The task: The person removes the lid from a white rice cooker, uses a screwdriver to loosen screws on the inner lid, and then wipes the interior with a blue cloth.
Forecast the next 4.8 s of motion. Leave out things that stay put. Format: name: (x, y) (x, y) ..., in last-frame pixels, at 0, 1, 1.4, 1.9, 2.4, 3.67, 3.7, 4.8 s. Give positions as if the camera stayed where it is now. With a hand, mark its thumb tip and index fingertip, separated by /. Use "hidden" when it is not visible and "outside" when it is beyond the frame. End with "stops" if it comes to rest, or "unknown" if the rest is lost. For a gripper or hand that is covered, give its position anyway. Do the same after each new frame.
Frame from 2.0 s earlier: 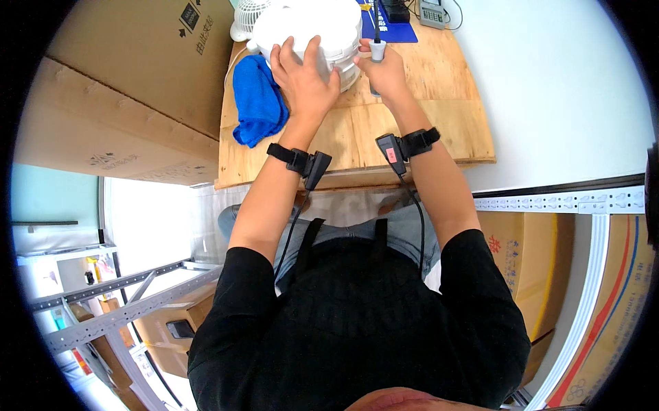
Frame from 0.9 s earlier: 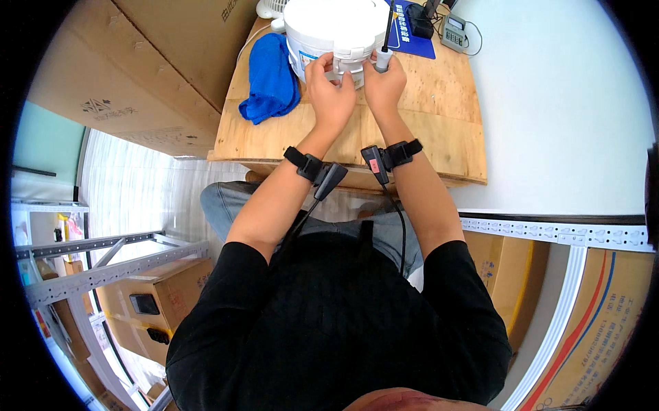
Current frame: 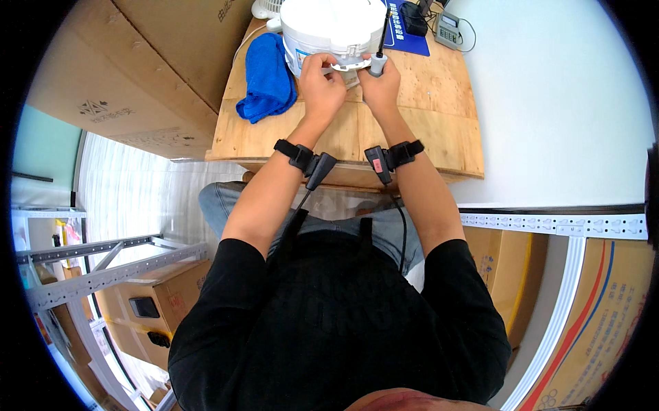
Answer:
white rice cooker body: (329, 45) (329, 45) (329, 45) (329, 45) (329, 45) (339, 57) stops
white rice cooker lid: (333, 15) (333, 15) (333, 15) (333, 15) (333, 15) (338, 19) (337, 19) (348, 24)
gray-handled screwdriver: (378, 62) (387, 69) (390, 73) (452, 84) (466, 90) (405, 97) (404, 97) hidden
small white plastic hinge cover: (351, 64) (356, 73) (357, 77) (422, 77) (443, 90) (448, 84) stops
left hand: (335, 70)/(334, 62) (334, 77)/(334, 69) (337, 78)/(338, 72) (401, 90)/(397, 72) (405, 97)/(410, 84) (344, 34)/(339, 13) (342, 35)/(338, 13) (337, 67)/(338, 38)
right hand: (360, 67)/(365, 57) (364, 72)/(370, 65) (368, 78)/(371, 68) (429, 84)/(434, 83) (450, 91)/(452, 96) (400, 105)/(408, 96) (401, 105)/(408, 95) (356, 65)/(372, 32)

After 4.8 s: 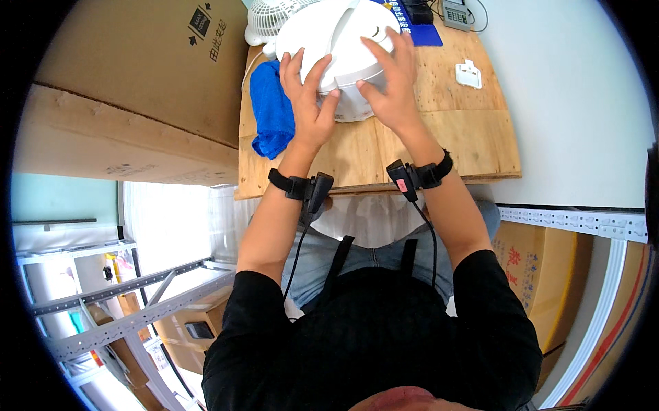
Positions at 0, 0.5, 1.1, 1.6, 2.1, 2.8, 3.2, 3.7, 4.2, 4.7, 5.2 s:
white rice cooker body: (342, 78) (342, 78) (341, 78) (343, 78) (343, 78) (343, 77) (333, 83) (336, 78) (334, 73) (322, 77) (318, 88)
white rice cooker lid: (338, 39) (338, 40) (338, 40) (339, 41) (337, 41) (335, 38) (325, 43) (326, 41) (325, 37) (315, 46) (314, 50)
left hand: (338, 90)/(330, 59) (335, 90)/(328, 63) (334, 85)/(323, 71) (331, 86)/(318, 73) (337, 86)/(315, 63) (347, 80)/(308, 49) (326, 89)/(301, 60) (326, 82)/(298, 56) (338, 77)/(273, 78) (307, 91)/(260, 71) (300, 100)/(261, 69)
right hand: (359, 82)/(365, 43) (356, 83)/(355, 53) (349, 84)/(389, 41) (367, 75)/(399, 33) (372, 72)/(393, 25) (361, 78)/(381, 37) (340, 84)/(370, 44) (362, 69)/(386, 20) (363, 66)/(390, 14) (342, 74)/(369, 23) (336, 86)/(362, 38)

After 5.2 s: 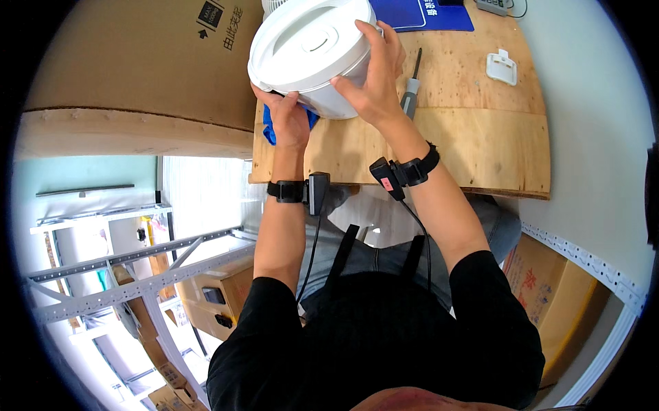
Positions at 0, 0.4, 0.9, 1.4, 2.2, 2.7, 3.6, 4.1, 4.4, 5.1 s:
white rice cooker body: (319, 80) (321, 73) (320, 75) (326, 76) (327, 75) (336, 69) (316, 62) (316, 53) stops
white rice cooker lid: (311, 40) (266, 54) (206, 78) (204, 98) (231, 81) (243, 71) outside outside outside (375, 7)
left hand: (296, 94)/(262, 62) (303, 86)/(262, 60) (307, 84)/(268, 67) (312, 80)/(269, 64) (315, 80)/(261, 62) (321, 76)/(271, 57) (301, 85)/(265, 65) (335, 79)/(335, 65) stops
right hand: (334, 78)/(358, 24) (348, 71)/(365, 23) (361, 68)/(365, 22) (359, 68)/(369, 20) (362, 62)/(365, 20) (334, 1)/outside outside (433, 6)/outside (416, 5)/outside (412, 6)/(410, 1)

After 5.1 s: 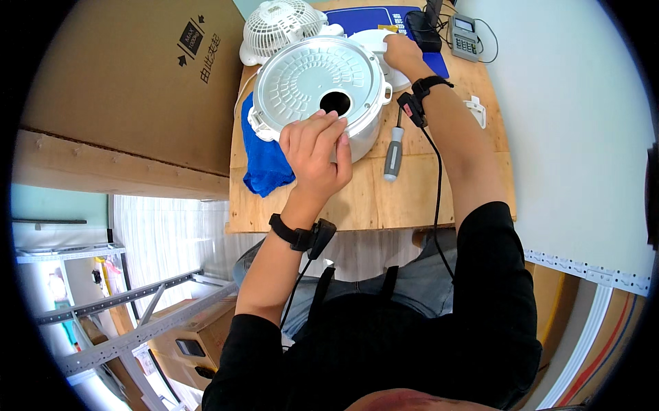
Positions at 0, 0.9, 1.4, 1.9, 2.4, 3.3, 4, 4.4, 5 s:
white rice cooker body: (321, 101) (319, 111) (319, 108) (328, 118) (326, 122) (327, 117) (338, 127) (343, 123) (334, 142)
white rice cooker lid: (377, 60) (394, 129) (394, 129) (394, 129) (394, 129) hidden hidden hidden hidden
gray-handled screwdriver: (396, 136) (398, 131) (436, 111) (417, 84) (362, 47) (370, 38) (388, 50) (392, 71) (299, 76)
left hand: (342, 134)/(344, 121) (348, 143)/(350, 111) (337, 138)/(339, 106) (333, 155)/(338, 122) (357, 144)/(352, 102) (277, 116)/(263, 101) (288, 122)/(271, 103) (275, 117)/(267, 103) (299, 121)/(313, 112)
right hand: (390, 51)/(388, 46) (379, 162)/(390, 135) (438, 141)/(451, 123) (456, 121)/(456, 100) (405, 62)/(402, 49) (415, 58)/(408, 54) (434, 77)/(428, 71) (446, 67)/(435, 62) outside

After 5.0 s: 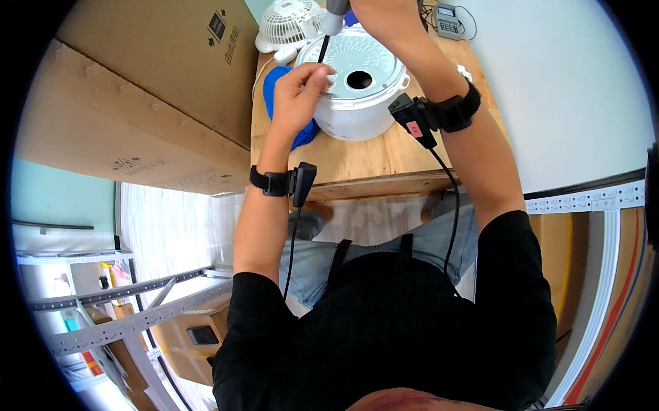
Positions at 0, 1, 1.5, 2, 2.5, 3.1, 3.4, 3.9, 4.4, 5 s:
gray-handled screwdriver: (332, 24) (331, 45) (326, 45) (318, 54) (317, 48) (324, 45) (323, 50) (324, 45) (323, 46) (331, 45)
left hand: (323, 72)/(332, 69) (330, 85)/(336, 80) (329, 87)/(334, 80) (326, 79)/(338, 78) (327, 77)/(334, 76) (339, 79)/(341, 68) (336, 81)/(339, 73) (329, 75)/(338, 74) (335, 81)/(334, 77) (335, 84)/(339, 81)
right hand: outside outside outside (285, 8)/outside (289, 15)/outside (309, 1)/outside (288, 11)/outside (299, 7)/outside (298, 11)/outside (297, 6)/outside

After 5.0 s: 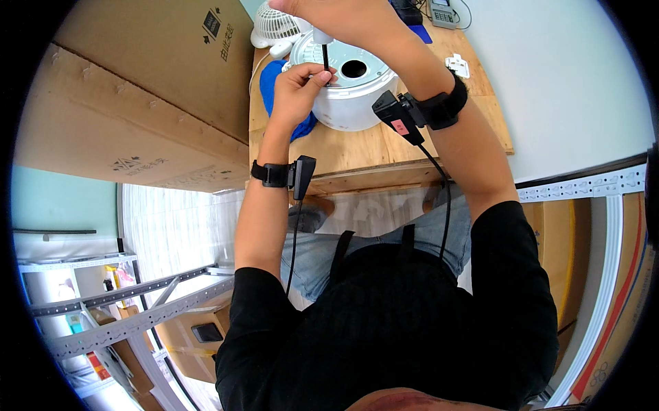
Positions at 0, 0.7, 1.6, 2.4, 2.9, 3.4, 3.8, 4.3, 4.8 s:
gray-handled screwdriver: (322, 35) (323, 32) (455, 59) (463, 65) (416, 21) (398, 22) (395, 21) (390, 24) (386, 22)
small metal screw: (327, 85) (327, 84) (418, 104) (414, 103) hidden hidden hidden hidden hidden
left hand: (329, 75)/(333, 71) (325, 86)/(326, 74) (414, 115)/(416, 101) (406, 114)/(415, 99) (348, 63)/(357, 44) (363, 75)/(376, 62) (362, 74)/(375, 62) (363, 75)/(376, 62) (381, 58)/(388, 53)
right hand: outside outside (464, 29)/(479, 15) (483, 37)/(496, 27) outside outside outside outside outside

